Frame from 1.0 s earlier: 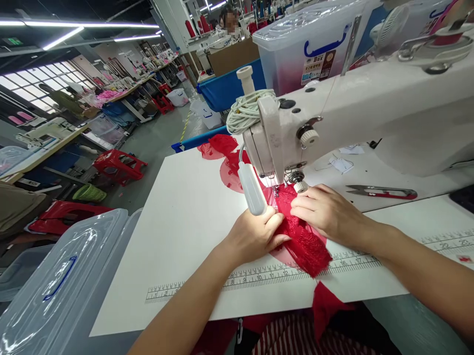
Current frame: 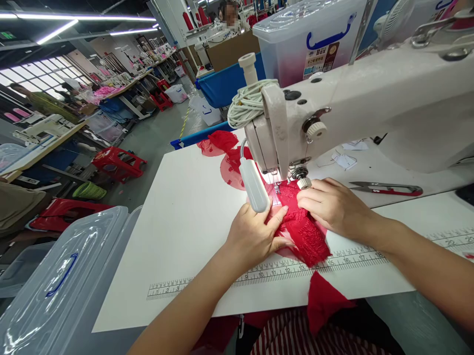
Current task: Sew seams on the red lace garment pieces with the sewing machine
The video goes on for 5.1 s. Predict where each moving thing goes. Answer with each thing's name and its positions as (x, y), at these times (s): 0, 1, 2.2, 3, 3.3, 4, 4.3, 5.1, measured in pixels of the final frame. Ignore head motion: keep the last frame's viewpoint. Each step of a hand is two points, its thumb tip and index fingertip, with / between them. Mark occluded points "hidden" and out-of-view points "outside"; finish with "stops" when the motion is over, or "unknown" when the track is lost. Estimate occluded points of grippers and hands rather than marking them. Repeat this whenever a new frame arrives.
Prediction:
red lace garment piece: (300, 229) (300, 221) (299, 220) (300, 219) (299, 219) (300, 212) (301, 212) (302, 207)
left hand: (296, 245)/(284, 209) (302, 258)/(285, 216) (289, 232)/(294, 223) (280, 221)/(284, 225) (273, 215)/(284, 216) (284, 207)/(271, 210) (284, 198)/(271, 207) (282, 203)/(275, 213)
right hand: (313, 201)/(309, 213) (310, 202)/(295, 202) (315, 208)/(312, 218) (319, 205)/(305, 213) (304, 209)/(305, 215) (318, 193)/(306, 184) (314, 186)/(307, 181) (319, 185)/(310, 184)

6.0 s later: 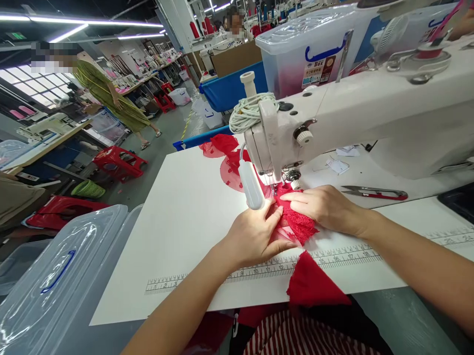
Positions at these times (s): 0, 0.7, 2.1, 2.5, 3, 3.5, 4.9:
red lace garment piece: (296, 219) (294, 217) (295, 217) (295, 217) (297, 216) (295, 213) (287, 210)
left hand: (296, 243)/(281, 214) (296, 251)/(280, 210) (297, 244)/(282, 207) (298, 250)/(282, 210) (300, 248)/(282, 207) (296, 240)/(279, 201) (269, 202)/(275, 211)
right hand: (295, 206)/(289, 212) (305, 200)/(301, 209) (311, 206)/(307, 214) (313, 206)/(308, 213) (309, 201)/(305, 209) (309, 200)/(300, 207) (296, 204)/(284, 200)

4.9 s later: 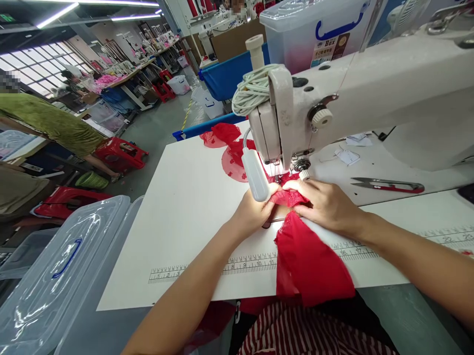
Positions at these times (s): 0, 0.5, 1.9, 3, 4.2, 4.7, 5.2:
left hand: (274, 194)/(279, 203) (284, 201)/(278, 209) (296, 236)/(284, 208) (298, 236)/(285, 203) (302, 241)/(284, 204) (299, 232)/(282, 201) (286, 197)/(280, 204)
right hand: (302, 196)/(289, 192) (294, 197)/(291, 201) (317, 206)/(309, 211) (318, 201)/(302, 202) (313, 194)/(309, 205) (313, 190)/(308, 201) (299, 194)/(294, 196)

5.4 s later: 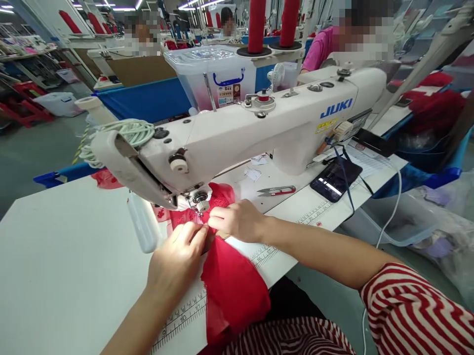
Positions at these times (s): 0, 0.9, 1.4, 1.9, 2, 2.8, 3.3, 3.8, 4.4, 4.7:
left hand: (202, 234)/(205, 236) (203, 230)/(206, 234) (200, 236)/(208, 236) (224, 268)/(209, 234) (224, 266)/(208, 234) (224, 261)/(200, 227) (222, 264)/(204, 233) (223, 259)/(201, 225) (224, 254)/(202, 227) (218, 249)/(203, 226)
right hand: (220, 221)/(221, 227) (211, 227)/(211, 229) (226, 218)/(223, 226) (228, 219)/(225, 227) (228, 218)/(226, 226) (227, 214)/(222, 220) (215, 227)/(207, 229) (215, 222)/(207, 224) stops

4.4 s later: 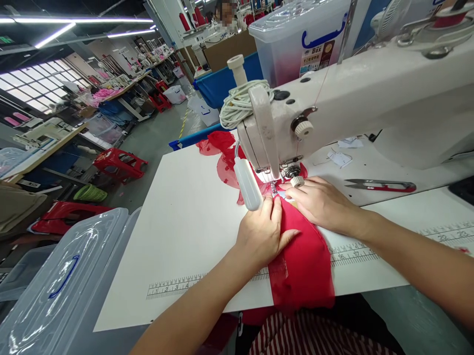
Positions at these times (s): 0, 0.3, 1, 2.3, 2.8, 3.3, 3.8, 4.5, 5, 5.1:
red lace garment piece: (289, 211) (288, 210) (279, 211) (250, 215) (250, 228) (245, 229) (256, 232) (262, 231) (266, 234) (265, 234)
left hand: (301, 232)/(278, 199) (293, 224)/(278, 199) (227, 186)/(230, 172) (201, 208)/(215, 210) (216, 229)/(217, 222) (210, 238)/(215, 219) (241, 237)/(235, 207) (239, 227)/(239, 218) (247, 227)/(257, 228) (248, 225)/(251, 226)
right hand: (296, 196)/(283, 195) (294, 196)/(284, 195) (312, 183)/(295, 183) (289, 222)/(283, 226) (265, 220)/(252, 209) (265, 223)/(259, 218) (260, 229)/(264, 221) (263, 218)/(271, 212) (263, 215)/(267, 216) (263, 217)/(266, 217)

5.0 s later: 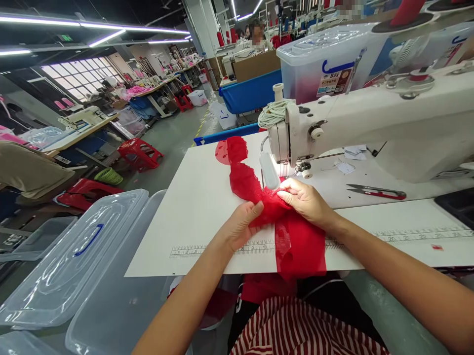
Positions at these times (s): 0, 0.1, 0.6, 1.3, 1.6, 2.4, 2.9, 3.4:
red lace garment piece: (277, 209) (276, 209) (270, 201) (270, 202) (270, 203) (269, 196) (271, 186) (276, 206)
left hand: (265, 199)/(270, 206) (265, 199)/(266, 203) (230, 182)/(237, 180) (231, 186)/(242, 176) (235, 186)/(245, 177) (237, 181)/(246, 178) (231, 162)/(227, 157) (249, 344)/(261, 330)
right hand: (277, 193)/(279, 197) (276, 196)/(278, 199) (280, 204)/(270, 197) (285, 198)/(282, 204) (284, 200)/(282, 207) (285, 200)/(288, 206) (283, 205)/(286, 207) (274, 220)/(282, 219)

